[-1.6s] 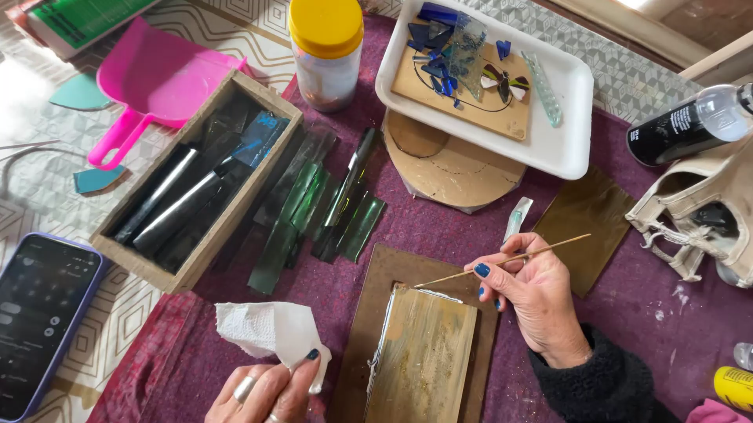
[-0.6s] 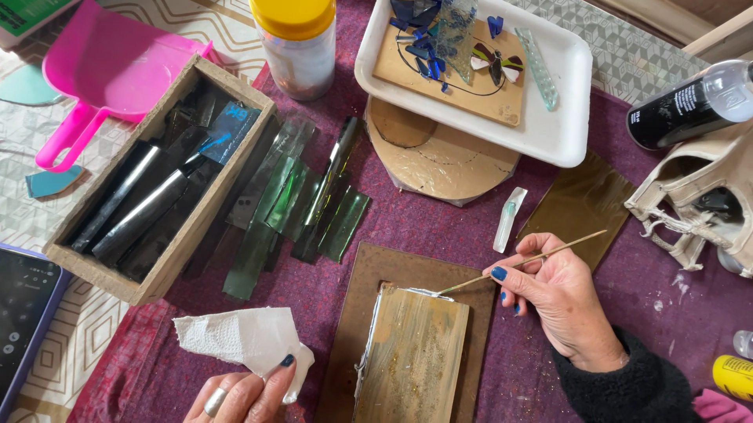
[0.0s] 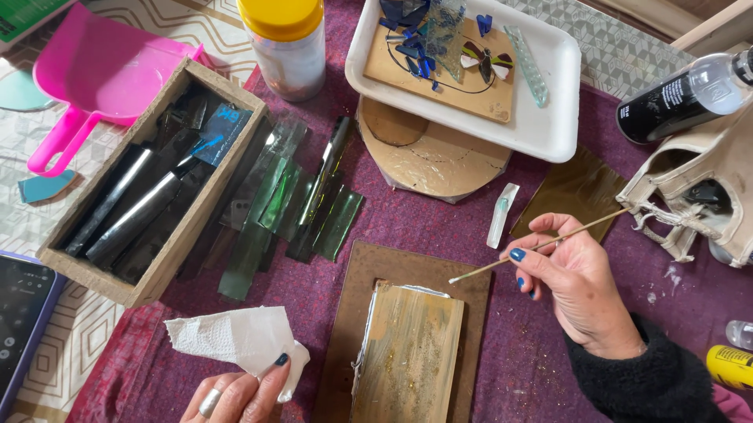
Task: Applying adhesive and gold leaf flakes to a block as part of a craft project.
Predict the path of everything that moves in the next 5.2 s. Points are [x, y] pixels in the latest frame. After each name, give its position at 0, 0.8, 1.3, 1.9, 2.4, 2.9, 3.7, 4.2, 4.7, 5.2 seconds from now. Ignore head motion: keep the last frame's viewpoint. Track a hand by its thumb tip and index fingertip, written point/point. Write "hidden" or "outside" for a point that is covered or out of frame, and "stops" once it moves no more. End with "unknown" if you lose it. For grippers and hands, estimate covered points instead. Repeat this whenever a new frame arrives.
thin wooden skewer: [538, 246] [498, 234] [518, 234] [508, 228] [513, 228] [517, 222] [512, 223] [505, 221] [508, 221] [515, 226]
right hand: [519, 252]/[532, 225] [478, 245]/[490, 213] [499, 248]/[505, 214] [490, 240]/[494, 205] [494, 246]/[495, 210] [498, 237]/[500, 202] [495, 245]/[487, 206] [486, 241]/[480, 203] [490, 243]/[480, 205] [498, 243]/[496, 215]

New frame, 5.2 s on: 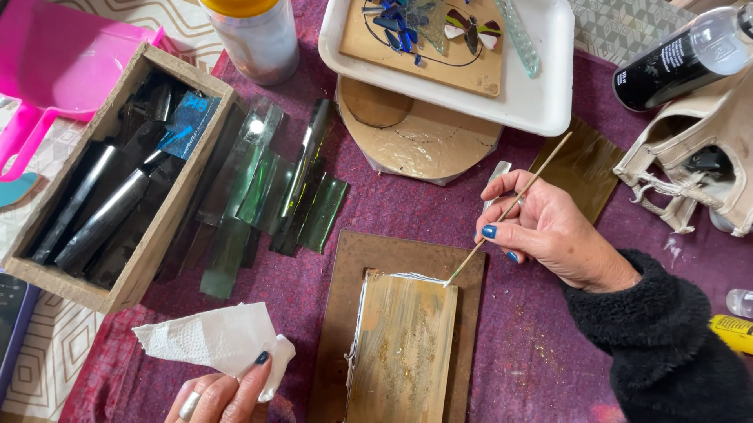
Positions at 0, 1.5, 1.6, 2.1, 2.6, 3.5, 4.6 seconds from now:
thin wooden skewer: [508, 209] [462, 199] [455, 197] [483, 201] [536, 193] outside outside
white paper tissue: [214, 338] [214, 342] [213, 341] [213, 342] [219, 350] outside [330, 311]
left hand: [258, 373]/[261, 361] [258, 387]/[262, 365] [257, 390]/[259, 365] [248, 388]/[257, 364] [253, 387]/[241, 382] outside [314, 361]/[328, 335]
right hand: [490, 228]/[488, 198] [446, 216]/[455, 185] [441, 218]/[446, 183] [468, 224]/[466, 183] [512, 218]/[515, 187] outside outside/[519, 406]

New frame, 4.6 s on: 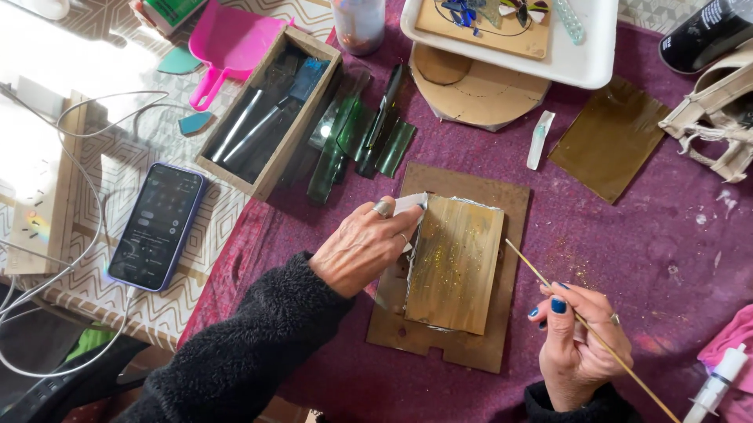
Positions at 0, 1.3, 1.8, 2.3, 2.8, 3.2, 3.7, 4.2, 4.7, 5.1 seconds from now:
thin wooden skewer: [592, 331] [592, 333] [594, 333] [600, 339] [538, 349] [501, 368] [544, 359] [631, 294] [587, 299] [587, 299]
white paper tissue: [409, 206] [394, 254] [389, 276] [384, 282] [454, 344] [440, 347] [479, 341] [448, 303] [532, 320] [583, 237]
left hand: [396, 241]/[406, 225] [379, 301]/[384, 286] [375, 321]/[372, 313] [368, 311]/[396, 262] [435, 355]/[429, 324] [446, 345]/[436, 304] [459, 397]/[474, 324] [429, 299]/[428, 280] [514, 310]/[495, 249] [475, 331]/[485, 290]
right hand: [563, 297]/[562, 286] [557, 296]/[557, 287] [556, 296]/[557, 287] [583, 321]/[578, 294] [487, 357]/[500, 295] [466, 380]/[479, 363] [500, 369]/[508, 362] [630, 309]/[617, 276] [562, 343]/[573, 270] [574, 217]/[566, 205]

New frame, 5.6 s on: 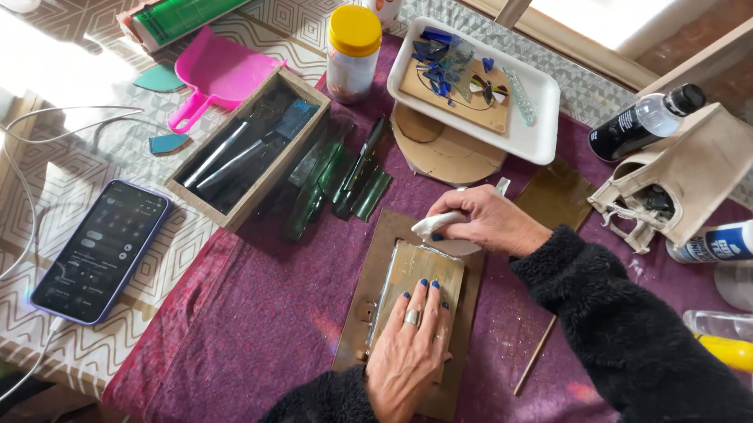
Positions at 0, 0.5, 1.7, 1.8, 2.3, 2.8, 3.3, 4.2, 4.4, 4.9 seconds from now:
white paper tissue: [445, 231] [425, 236] [447, 247] [438, 244] [439, 249] [483, 263] [495, 287] [404, 398] [385, 395] [381, 383]
left hand: [447, 358]/[441, 301] [448, 362]/[439, 307] [448, 361]/[437, 306] [447, 360]/[438, 305] [447, 363]/[437, 307] [444, 363]/[436, 306] [409, 318]/[408, 309] [407, 315]/[401, 320] stops
right hand: [445, 231]/[430, 218] [427, 237]/[418, 227] [453, 244]/[443, 239] [444, 243]/[435, 239] [442, 248]/[433, 242] [488, 264]/[487, 260] [493, 282]/[491, 273] [407, 419]/[402, 405] outside/[378, 406] [375, 413]/[371, 385]

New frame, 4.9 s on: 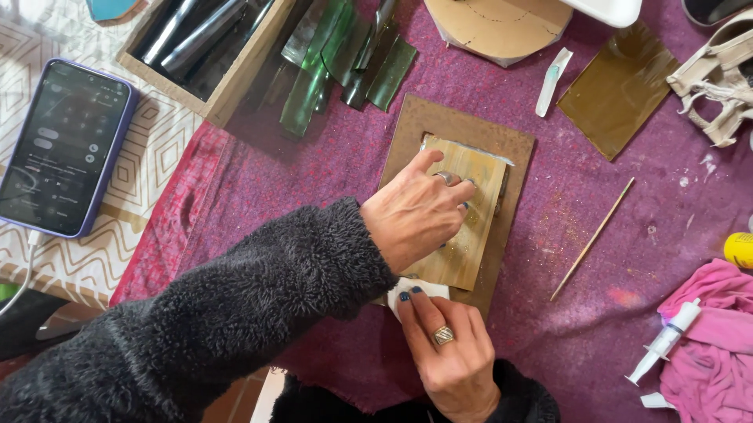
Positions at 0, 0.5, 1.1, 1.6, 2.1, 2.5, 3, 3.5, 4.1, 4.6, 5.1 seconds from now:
white paper tissue: [415, 295] [423, 298] [454, 298] [418, 285] [463, 298] [592, 297] [401, 204] [390, 250] [390, 251] [415, 177] [387, 243]
left hand: [441, 226]/[431, 231] [440, 222]/[432, 228] [447, 222]/[436, 227] [450, 221]/[446, 224] [448, 220]/[444, 221] [450, 227]/[446, 227] [499, 302]/[482, 245] [516, 296]/[479, 243] [518, 304]/[476, 256] [516, 294]/[469, 256] [517, 296]/[475, 253]
right hand: [409, 325]/[405, 297] [419, 331]/[413, 302] [445, 323]/[442, 299] [411, 323]/[402, 293] [456, 326]/[452, 298] [594, 298]/[597, 286] [447, 197]/[398, 199] [413, 251]/[386, 254] [401, 246]/[391, 254] [437, 162]/[413, 178] [399, 248]/[400, 245]

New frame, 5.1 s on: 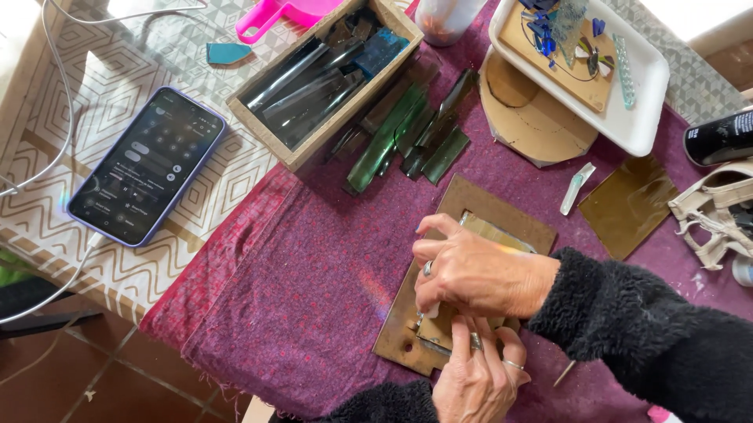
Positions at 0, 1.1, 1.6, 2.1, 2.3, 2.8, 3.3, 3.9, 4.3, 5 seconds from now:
white paper tissue: [428, 309] [515, 227] [623, 299] [656, 354] [712, 391] [687, 393] [576, 321] hidden hidden hidden
left hand: [526, 378]/[493, 329] [518, 379]/[494, 320] [508, 366]/[498, 303] [667, 405]/[669, 327] [719, 415]/[726, 384] [686, 393]/[676, 341] [610, 316]/[609, 284] [522, 153]/[518, 153] outside outside
right hand: [439, 316]/[441, 314] [519, 227]/[513, 161] [623, 308]/[691, 223] [686, 370]/[722, 328] [733, 403]/outside outside [726, 260]/[738, 212] outside outside outside

